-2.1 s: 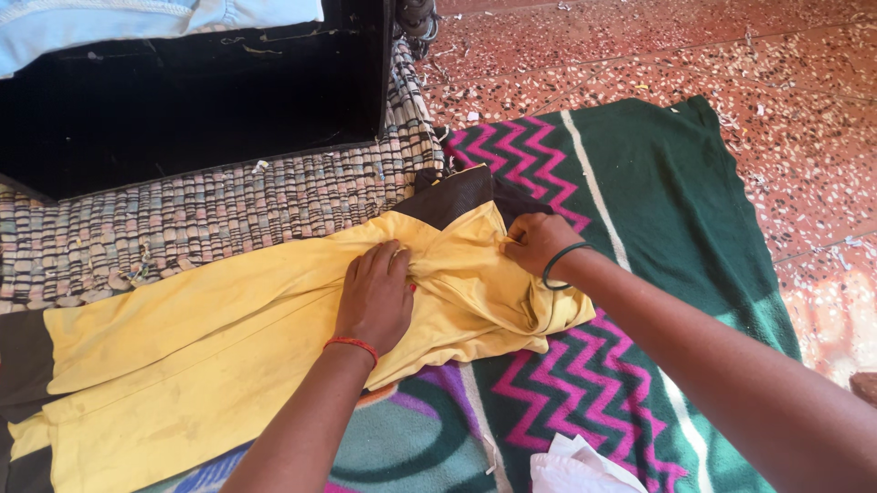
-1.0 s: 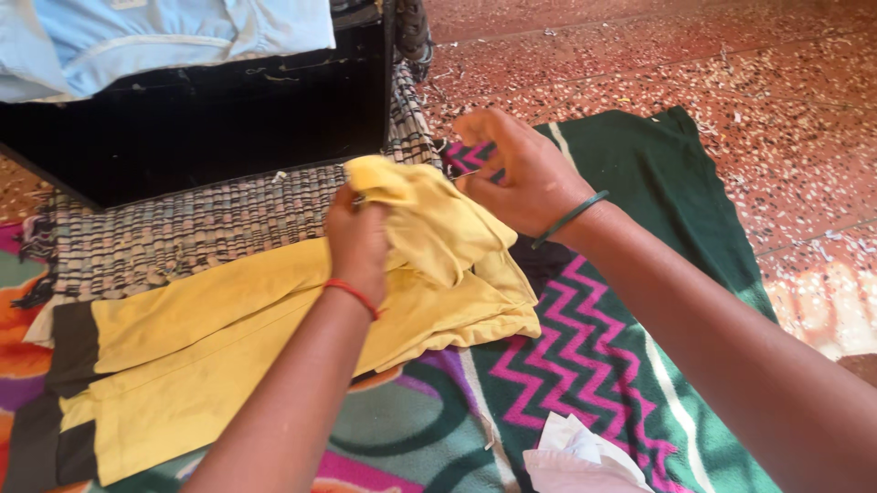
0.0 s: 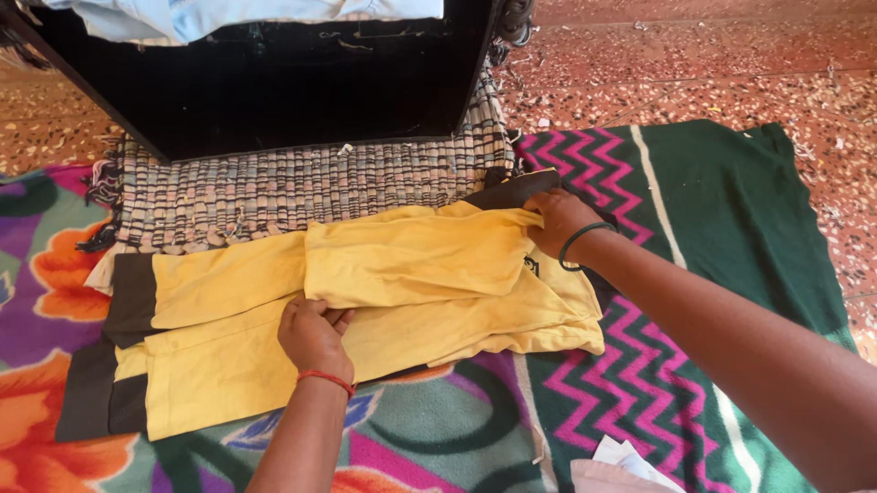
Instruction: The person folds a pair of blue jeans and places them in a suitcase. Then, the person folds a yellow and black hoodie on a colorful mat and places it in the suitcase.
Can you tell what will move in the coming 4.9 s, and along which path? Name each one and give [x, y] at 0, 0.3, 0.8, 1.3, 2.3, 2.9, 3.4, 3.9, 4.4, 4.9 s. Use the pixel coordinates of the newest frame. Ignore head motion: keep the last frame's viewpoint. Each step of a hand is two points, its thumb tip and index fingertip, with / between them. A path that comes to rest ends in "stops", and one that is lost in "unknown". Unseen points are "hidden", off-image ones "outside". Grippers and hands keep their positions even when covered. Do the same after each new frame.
left hand: [319, 303]/[317, 290] [293, 265]/[315, 264] [364, 259]/[360, 240] [377, 250]/[382, 233] [343, 233]/[330, 223] [212, 272]/[204, 260] [212, 264]/[201, 240] [327, 260]/[328, 240] [315, 234]/[315, 237] [397, 289]/[399, 274]
right hand: [528, 232]/[529, 210] [539, 223]/[538, 212] [546, 228]/[541, 216] [537, 232]/[537, 217] [556, 221]/[555, 214] [552, 220]/[555, 211] [542, 213]/[544, 209] stops

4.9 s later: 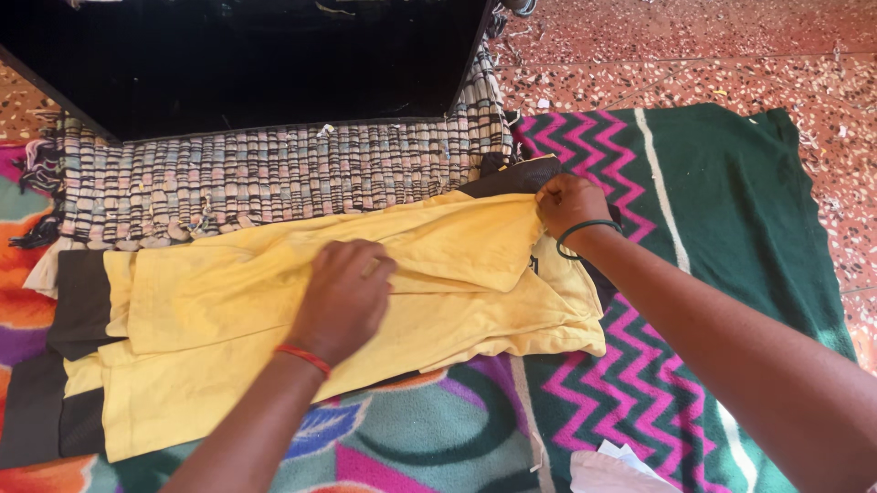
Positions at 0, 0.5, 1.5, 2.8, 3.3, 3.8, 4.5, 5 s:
yellow and black hoodie: [336, 304] [341, 309] [339, 302] [326, 320] [328, 317] [328, 315] [324, 317] [334, 309]
left hand: [387, 289]/[390, 272] [475, 297]/[479, 296] [505, 322]/[508, 317] [197, 358]/[195, 343] [165, 342]/[153, 329] [131, 326]/[114, 304] [299, 310]/[270, 263] [205, 304]/[156, 266]
right hand: [542, 197]/[542, 199] [539, 206]/[545, 202] [550, 182]/[542, 187] [494, 324]/[496, 310] [492, 326]/[487, 305] [499, 331]/[498, 320] [442, 278]/[440, 240] [453, 292]/[453, 227]

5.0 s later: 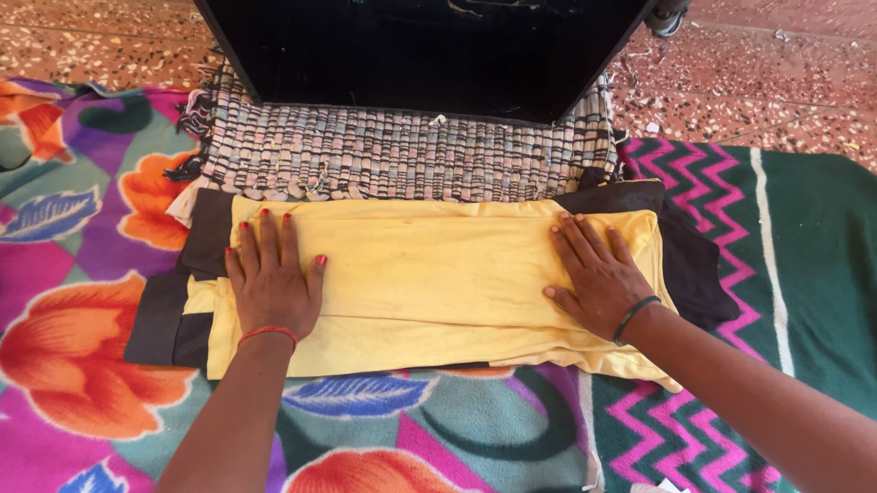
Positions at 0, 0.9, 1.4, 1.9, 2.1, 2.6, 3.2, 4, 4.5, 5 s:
yellow and black hoodie: [438, 285] [429, 303] [430, 290] [440, 288] [441, 287] [473, 297] [487, 292] [489, 287] stops
left hand: [319, 259]/[284, 217] [198, 293]/[167, 251] [214, 291]/[185, 267] [225, 280]/[206, 272] [227, 288]/[204, 286] [294, 276]/[277, 237] [312, 277]/[288, 235] [327, 353]/[323, 279] [327, 363]/[350, 315] [346, 367]/[352, 326]
right hand: [547, 290]/[558, 228] [365, 313]/[366, 268] [287, 340]/[281, 272] [289, 342]/[283, 270] [291, 344]/[284, 271] [347, 238]/[335, 243] [363, 288]/[387, 265] [371, 251]/[381, 239] [373, 218]/[383, 221] [378, 231]/[385, 221]

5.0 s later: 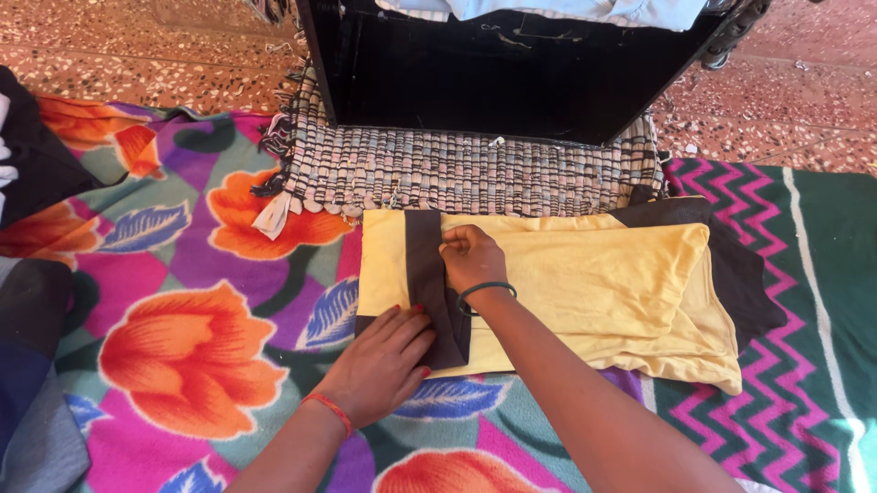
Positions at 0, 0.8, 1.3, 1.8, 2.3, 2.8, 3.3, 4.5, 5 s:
yellow and black hoodie: [562, 294] [562, 304] [574, 305] [574, 305] [574, 305] [531, 286] [517, 289] [552, 290] [528, 293]
left hand: [425, 373]/[428, 334] [404, 373]/[399, 304] [409, 376]/[391, 300] [411, 377]/[397, 297] [612, 340]/[628, 243] [661, 332]/[697, 276] [658, 331]/[683, 276] [446, 258]/[428, 210] [392, 297]/[343, 282]
right hand: [442, 245]/[448, 236] [420, 327]/[432, 272] [407, 319]/[418, 260] [416, 313]/[422, 261] [744, 299]/[724, 256] [765, 306]/[764, 290] [747, 316]/[762, 290] [701, 272]/[717, 246] [595, 308]/[595, 290]

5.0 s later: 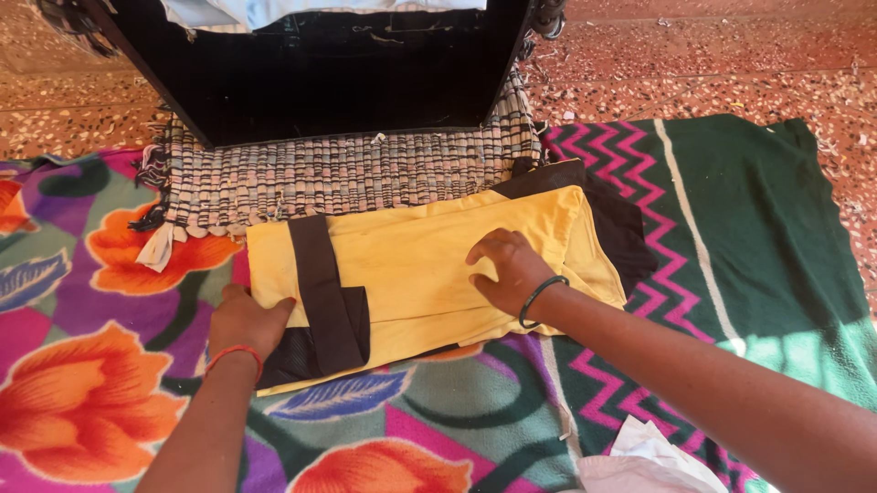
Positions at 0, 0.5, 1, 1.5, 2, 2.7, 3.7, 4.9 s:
yellow and black hoodie: [438, 277] [490, 267] [527, 243] [539, 253] [533, 259] [537, 247] stops
left hand: [289, 302]/[241, 295] [389, 267]/[349, 222] [604, 246]/[574, 185] [524, 269]/[510, 215] [514, 283]/[503, 228] [515, 308]/[499, 238] [570, 288]/[553, 223] [606, 342]/[623, 298]
right hand: [476, 279]/[473, 262] [430, 269]/[429, 259] [564, 199]/[552, 198] [593, 235]/[599, 225] [592, 241]/[598, 226] [549, 272]/[569, 209] [579, 317]/[614, 242] [548, 219]/[556, 177]

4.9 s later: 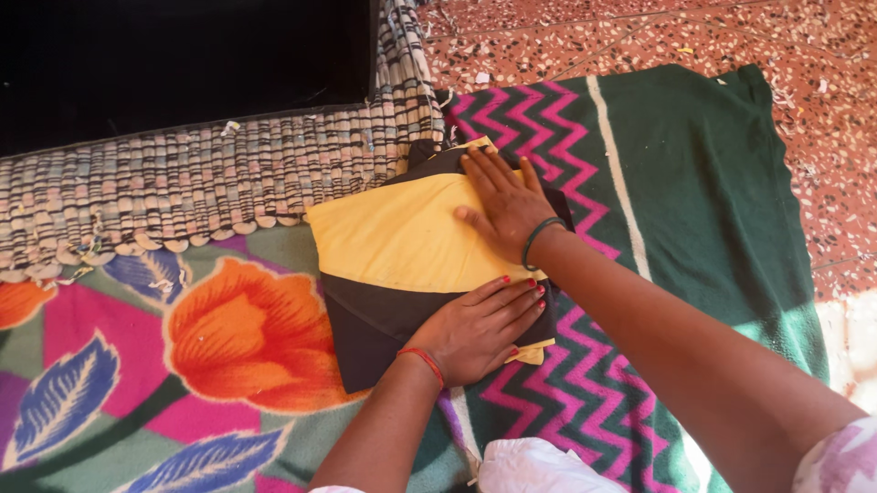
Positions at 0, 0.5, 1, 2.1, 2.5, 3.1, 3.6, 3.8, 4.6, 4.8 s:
yellow and black hoodie: [436, 263] [436, 263] [436, 263] [436, 263] [436, 263] [432, 251] [437, 246] [440, 245] [425, 83] [429, 114]
left hand: [520, 354]/[540, 302] [516, 350]/[535, 302] [415, 247]/[399, 191] [412, 270]/[385, 218] [385, 261]/[343, 216] [339, 219]/[296, 207] [364, 221]/[345, 219] [366, 220]/[347, 219] [287, 108]/[278, 39] [279, 163]/[299, 120]
right hand: [457, 209]/[468, 156] [425, 241]/[417, 177] [452, 280]/[466, 208] [501, 231]/[527, 181] [473, 241]/[488, 182] [486, 222]/[517, 146] [494, 198]/[506, 154] [497, 194]/[507, 163] [566, 79]/[574, 27] [552, 169]/[539, 113]

